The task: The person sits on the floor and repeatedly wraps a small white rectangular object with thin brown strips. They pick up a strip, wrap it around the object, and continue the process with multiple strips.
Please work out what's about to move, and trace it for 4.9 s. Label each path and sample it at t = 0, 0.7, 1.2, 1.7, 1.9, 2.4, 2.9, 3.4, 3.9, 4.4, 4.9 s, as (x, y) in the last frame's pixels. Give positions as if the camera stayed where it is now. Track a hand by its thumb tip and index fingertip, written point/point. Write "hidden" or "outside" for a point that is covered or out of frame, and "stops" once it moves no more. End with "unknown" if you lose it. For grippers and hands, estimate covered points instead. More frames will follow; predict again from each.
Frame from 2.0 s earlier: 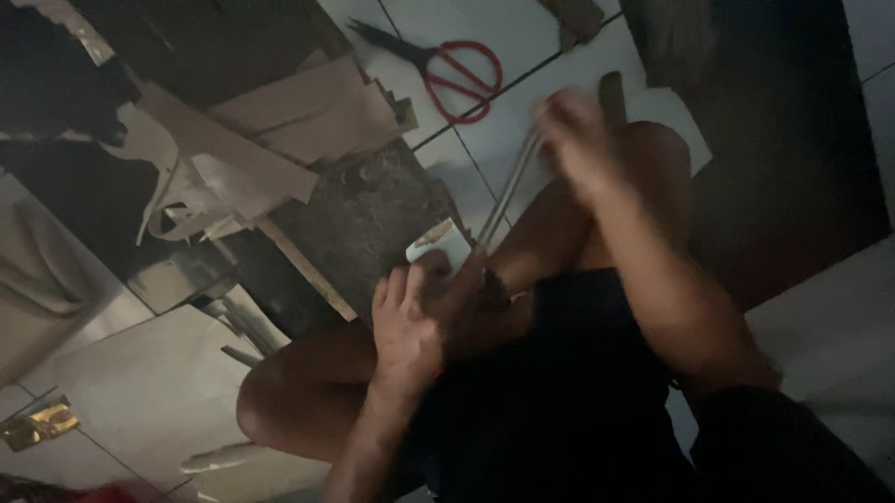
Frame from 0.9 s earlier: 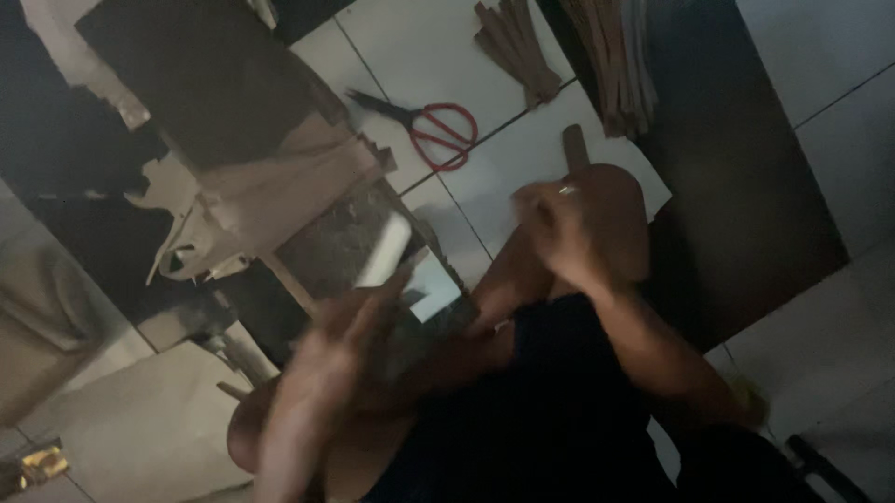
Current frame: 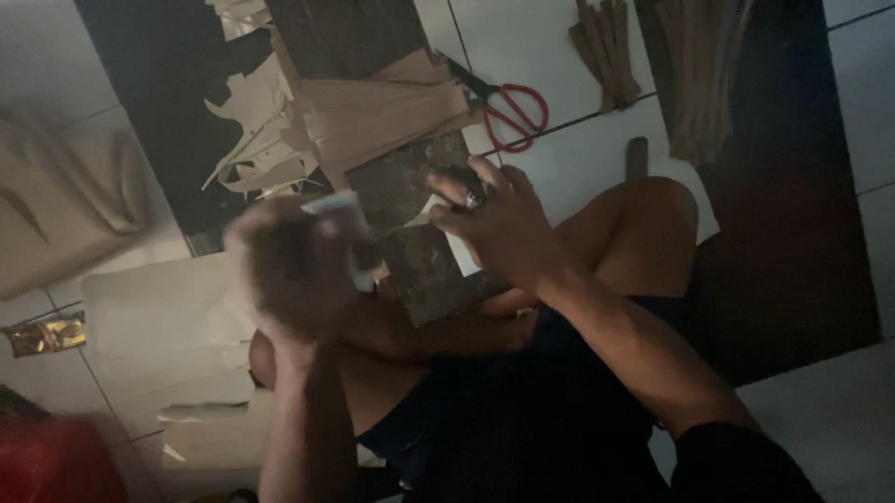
brown strip with white backing: (417, 218) (466, 245) (462, 353) (444, 257) (441, 260) (441, 259) (455, 263) (484, 244) (490, 245) (496, 240) (504, 233)
brown strip with white backing: (350, 231) (393, 222) (363, 139) (393, 129) stops
left hand: (333, 229)/(304, 209) (391, 209)/(378, 197) (366, 131)/(360, 82) (468, 254)/(475, 219) (459, 259)/(474, 228) (460, 279)/(472, 234) (470, 266)/(488, 229) (471, 272)/(486, 241) (474, 269)/(488, 242) (473, 271)/(490, 243) (478, 267)/(494, 246)
right hand: (456, 225)/(441, 214) (516, 229)/(508, 209) (517, 352)/(498, 340) (518, 234)/(501, 211) (514, 234)/(493, 215) (510, 236)/(494, 227) (501, 215)/(501, 220) (502, 208)/(503, 222) (515, 201)/(516, 216) (524, 183)/(524, 200) (532, 172)/(534, 190)

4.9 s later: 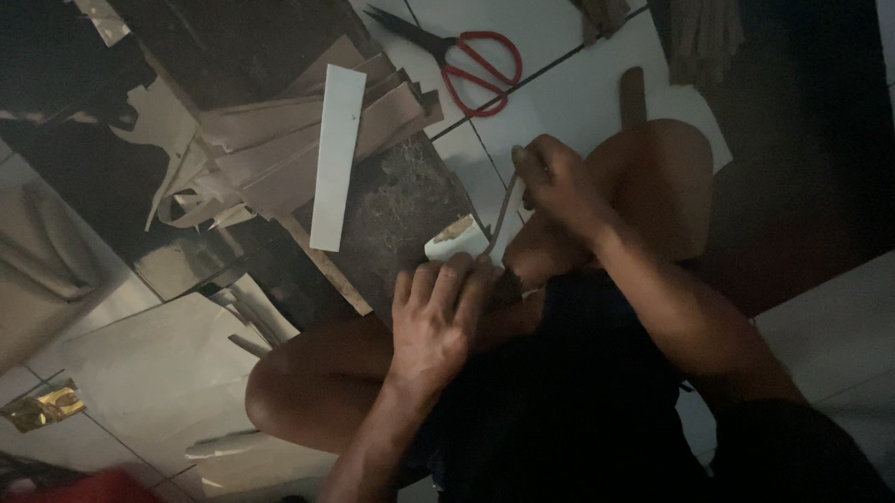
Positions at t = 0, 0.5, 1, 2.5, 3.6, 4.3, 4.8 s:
brown strip with white backing: (494, 235) (525, 203) (428, 239) (430, 308) (479, 279) (487, 273) (495, 267)
left hand: (471, 288)/(485, 262) (479, 295)/(489, 258) (441, 263)/(450, 237) (450, 310)/(462, 283) (470, 315)/(478, 286) stops
right hand: (514, 151)/(519, 167) (568, 122)/(568, 132) (521, 320)/(516, 303) (512, 264)/(488, 257) (494, 226)/(494, 237) (493, 207)/(497, 216) (492, 195)/(498, 209)

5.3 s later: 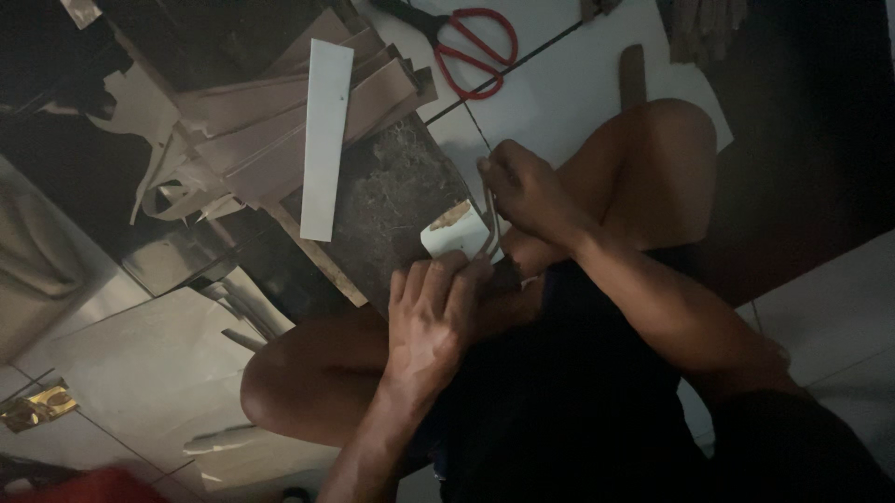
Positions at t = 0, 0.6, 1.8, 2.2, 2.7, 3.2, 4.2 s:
brown strip with white backing: (494, 235) (495, 224) (619, 44) outside hidden hidden hidden
brown strip with white backing: (326, 141) (326, 141) (326, 141) (358, 146) (406, 220) (447, 285) (432, 292)
left hand: (468, 282)/(483, 257) (471, 283)/(486, 255) (468, 275)/(474, 251) (397, 186)/(349, 143) (393, 295)/(411, 235) (457, 301)/(460, 268) (459, 303)/(468, 271)
right hand: (482, 163)/(490, 177) (478, 152)/(487, 163) (695, 15)/(694, 12) (638, 1)/outside (625, 82)/(620, 68) (511, 262)/(488, 248) (507, 249)/(488, 250)

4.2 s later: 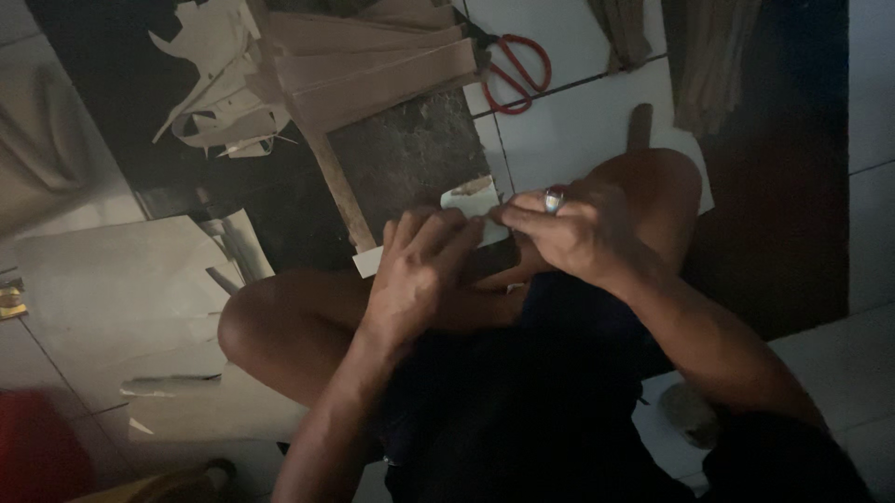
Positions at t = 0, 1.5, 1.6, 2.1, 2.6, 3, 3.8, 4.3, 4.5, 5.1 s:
brown strip with white backing: (436, 243) (493, 228) (495, 226) (506, 219) (514, 206) (541, 182) (453, 238) (433, 248) (434, 245) (441, 250)
left hand: (461, 256)/(479, 221) (478, 258)/(500, 227) (479, 258)/(501, 225) (484, 254)/(502, 223) (480, 253)/(500, 228) (499, 248)/(512, 215) (470, 242)/(460, 205) (466, 242)/(473, 217) (466, 248)/(476, 227) (474, 267)/(482, 234)
right hand: (515, 212)/(498, 209) (525, 170)/(522, 183) (528, 169)/(525, 181) (535, 151)/(533, 169) (546, 140)/(541, 158) (582, 124)/(580, 132) (525, 247)/(522, 227) (516, 224)/(497, 214) (507, 223)/(494, 218) (532, 216)/(502, 211)

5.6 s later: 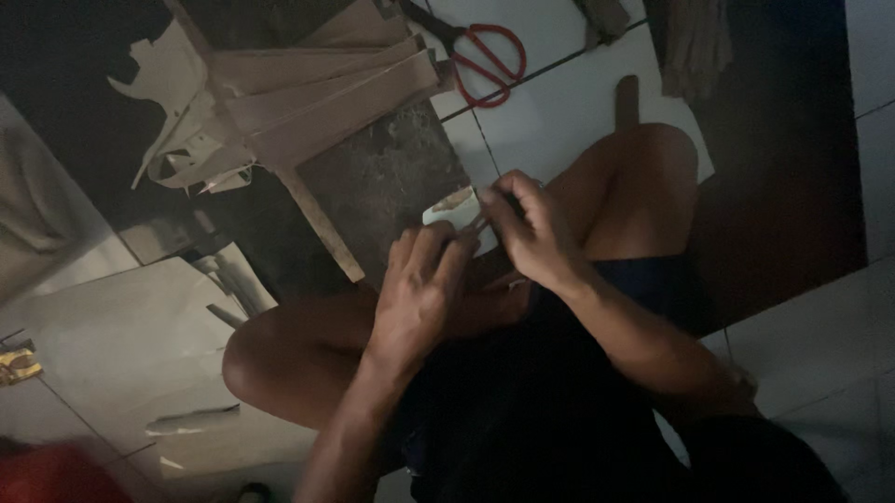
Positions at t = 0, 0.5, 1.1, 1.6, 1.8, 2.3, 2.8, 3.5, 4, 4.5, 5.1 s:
brown strip with white backing: (461, 240) (473, 236) (482, 230) (490, 223) (491, 221) (497, 210) (531, 164) (599, 10) hidden hidden hidden
brown strip with white backing: hidden hidden hidden hidden hidden hidden hidden (342, 95) (388, 192) (423, 268) (416, 277)
left hand: (465, 267)/(472, 230) (456, 262)/(473, 233) (460, 258)/(475, 231) (464, 258)/(481, 227) (466, 258)/(479, 230) (472, 251)/(485, 221) (484, 259)/(498, 220) (374, 152)/(381, 86) (372, 232)/(393, 198) (449, 272)/(450, 230) (442, 283)/(450, 248)
right hand: (486, 197)/(487, 210) (496, 184)/(496, 201) (497, 159)/(497, 175) (495, 152)/(501, 172) (496, 146)/(498, 166) (499, 140)/(502, 160) (579, 92)/(577, 97) (630, 14)/(629, 8) (600, 98)/(594, 90) (489, 228)/(465, 213) (499, 245)/(479, 237)

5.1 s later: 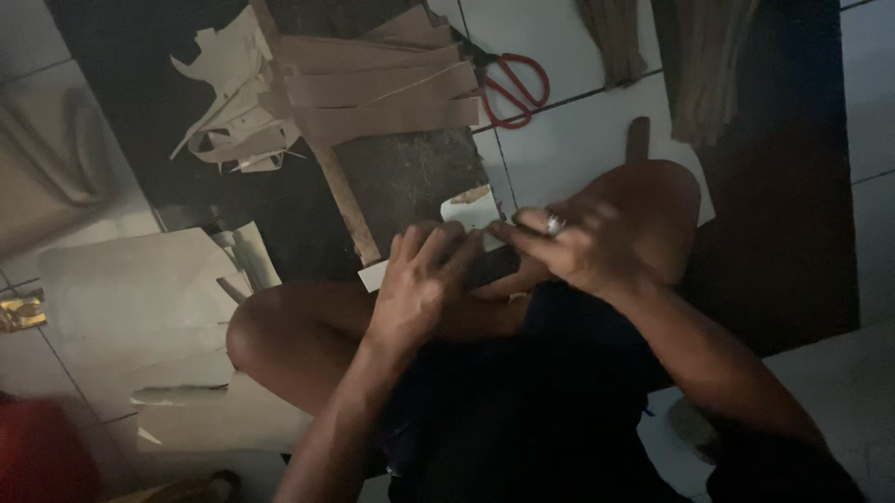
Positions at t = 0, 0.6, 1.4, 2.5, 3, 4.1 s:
brown strip with white backing: (441, 257) (475, 244) (497, 231) (524, 206) (532, 200) (430, 254)
left hand: (464, 267)/(478, 231) (490, 263)/(494, 229) (481, 261)/(497, 232) (504, 254)/(512, 228) (520, 242)/(510, 207) (460, 254)/(471, 232)
right hand: (522, 238)/(505, 227) (513, 197)/(512, 210) (524, 181)/(525, 191) (548, 156)/(549, 166) (632, 193)/(611, 195) (508, 239)/(492, 223)

